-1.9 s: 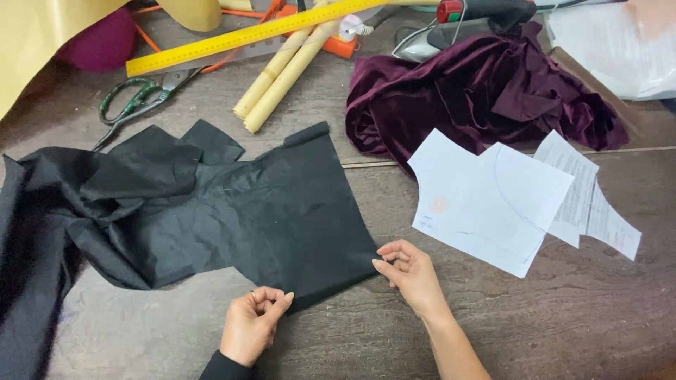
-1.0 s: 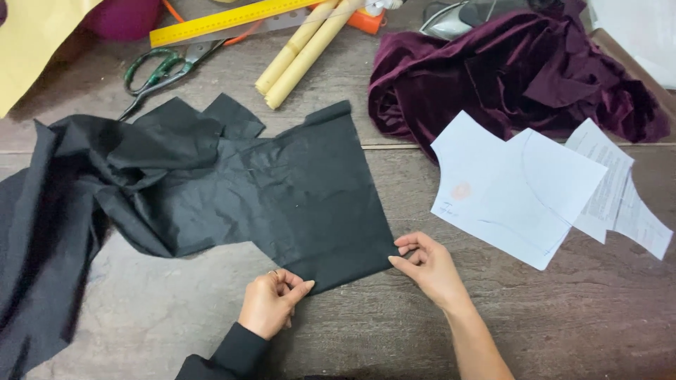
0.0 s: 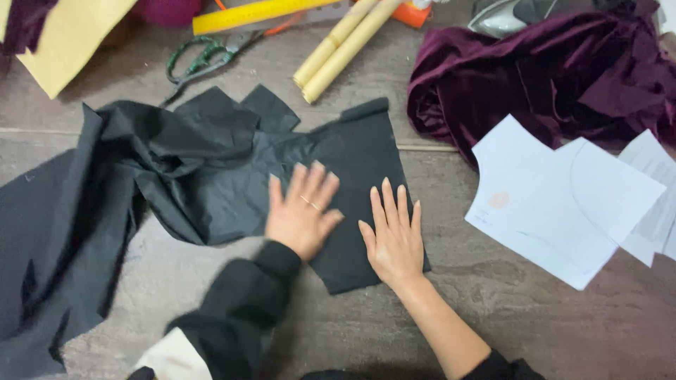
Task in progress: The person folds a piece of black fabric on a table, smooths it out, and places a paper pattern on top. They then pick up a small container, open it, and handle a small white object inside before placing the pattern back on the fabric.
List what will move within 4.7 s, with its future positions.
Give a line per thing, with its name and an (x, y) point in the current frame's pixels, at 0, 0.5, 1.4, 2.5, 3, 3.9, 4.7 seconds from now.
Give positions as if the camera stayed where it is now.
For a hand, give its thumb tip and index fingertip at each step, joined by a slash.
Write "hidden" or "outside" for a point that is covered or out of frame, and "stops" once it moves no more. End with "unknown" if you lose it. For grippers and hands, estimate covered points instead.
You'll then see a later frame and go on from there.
white paper pattern with red stamp: (560, 205) (560, 205) (545, 201) (434, 206) (435, 210) (436, 211) (437, 206)
left hand: (337, 210)/(333, 173) (372, 287)/(357, 221) (363, 288)/(357, 219) (365, 293)/(368, 260) (369, 294)/(368, 261) (368, 293)/(365, 264) (375, 293)/(380, 261)
right hand: (361, 221)/(373, 189) (361, 222)/(373, 189) (581, 244)/(586, 245) (494, 216)/(494, 207) (496, 219)/(488, 213) (497, 220)/(489, 217) (499, 216)/(492, 211)

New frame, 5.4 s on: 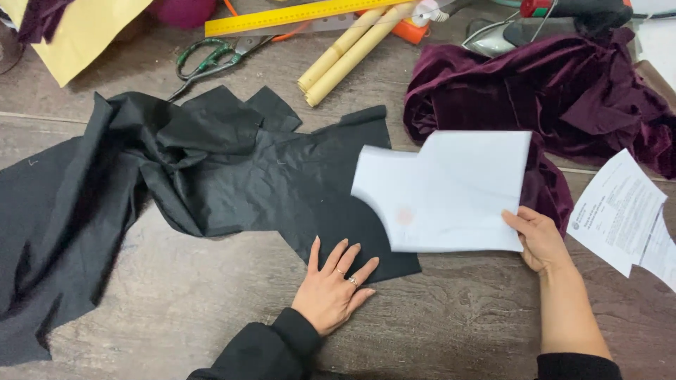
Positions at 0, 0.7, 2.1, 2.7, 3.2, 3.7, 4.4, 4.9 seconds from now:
white paper pattern with red stamp: (449, 193) (432, 215) (527, 178) stops
left hand: (372, 291)/(377, 260) (371, 294)/(376, 262) (296, 265)/(311, 274) (302, 264)/(323, 278) (303, 263)/(322, 274) (317, 264)/(329, 274) (316, 255)/(320, 264) (313, 250)/(327, 263)
right hand: (503, 216)/(504, 219) (489, 222)/(486, 223) (444, 253)/(438, 252) (440, 251)/(434, 251) (438, 249)/(432, 249) (434, 248)/(431, 246) (414, 256)/(422, 246) (416, 252)/(422, 245)

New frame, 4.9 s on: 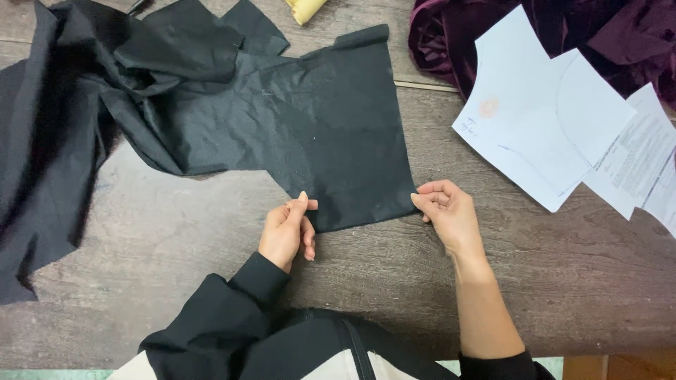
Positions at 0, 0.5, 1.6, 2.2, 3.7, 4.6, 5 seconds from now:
left hand: (304, 196)/(320, 209) (325, 213)/(321, 222) (329, 221)/(320, 237) (302, 208)/(288, 224) (368, 210)/(357, 155) (352, 183)/(344, 137) (370, 229)/(364, 168)
right hand: (413, 198)/(421, 191) (415, 199)/(423, 192) (418, 203)/(421, 200) (435, 190)/(432, 186) (359, 182)/(374, 142) stops

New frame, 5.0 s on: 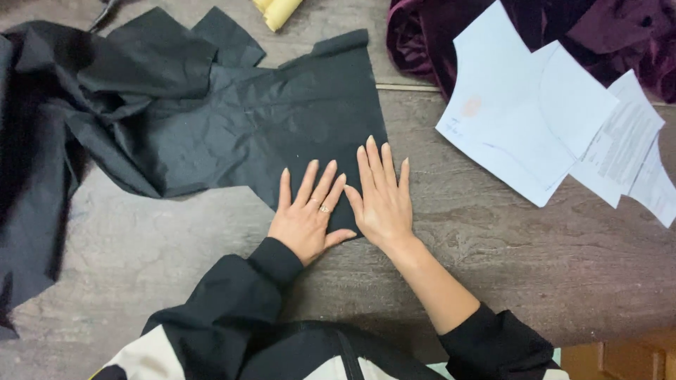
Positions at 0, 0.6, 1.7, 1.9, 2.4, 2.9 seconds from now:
left hand: (356, 237)/(345, 176) (353, 245)/(344, 176) (353, 243)/(336, 171) (347, 250)/(331, 171) (347, 217)/(331, 164) (346, 229)/(334, 166)
right hand: (345, 188)/(359, 149) (385, 181)/(405, 144) (371, 257)/(374, 223) (384, 255)/(386, 220) (397, 209)/(405, 174) (429, 186)/(445, 161)

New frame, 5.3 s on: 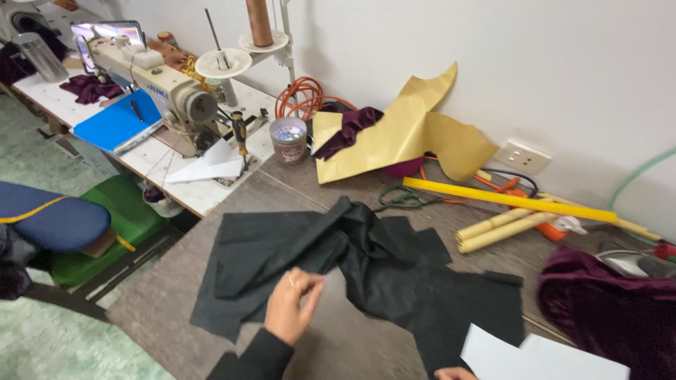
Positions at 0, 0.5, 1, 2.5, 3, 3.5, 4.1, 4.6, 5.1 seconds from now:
small round container with perforated top: (289, 139) (289, 139) (291, 131) (400, 359) stops
small white tailor's chalk: hidden hidden hidden hidden hidden (389, 332) (380, 345) stops
razor blade: hidden hidden hidden (405, 360) (405, 360) (405, 360) (399, 359) (400, 347) (405, 346)
left hand: (323, 284)/(322, 282) (315, 164)/(304, 125) (306, 156)/(304, 122) (384, 346)/(386, 332) (394, 353)/(392, 347) (391, 335)/(389, 333) (379, 343)/(385, 334) (377, 346)/(382, 339) (376, 343)/(388, 343)

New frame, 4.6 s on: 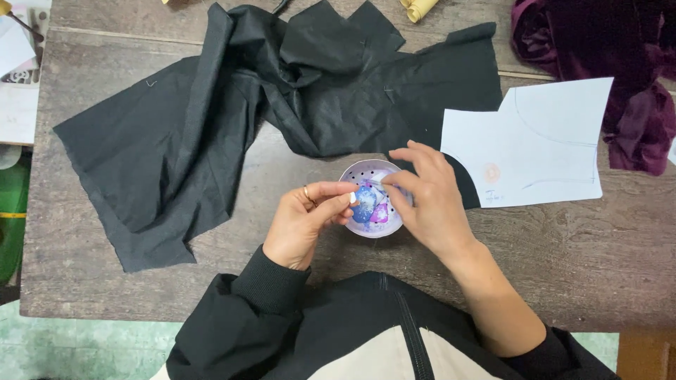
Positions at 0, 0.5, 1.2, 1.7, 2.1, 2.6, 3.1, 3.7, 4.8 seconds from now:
small white tailor's chalk: (353, 197) (350, 199) (360, 200) (367, 202) stops
razor blade: (377, 186) (383, 185) (363, 221) (366, 216) stops
left hand: (349, 198)/(353, 185) (348, 197)/(361, 187) (359, 199)/(360, 189) (364, 204)/(366, 196) stops
right hand: (390, 187)/(385, 185) (386, 195)/(387, 186) (369, 218)/(365, 222) (373, 216)/(368, 222) stops

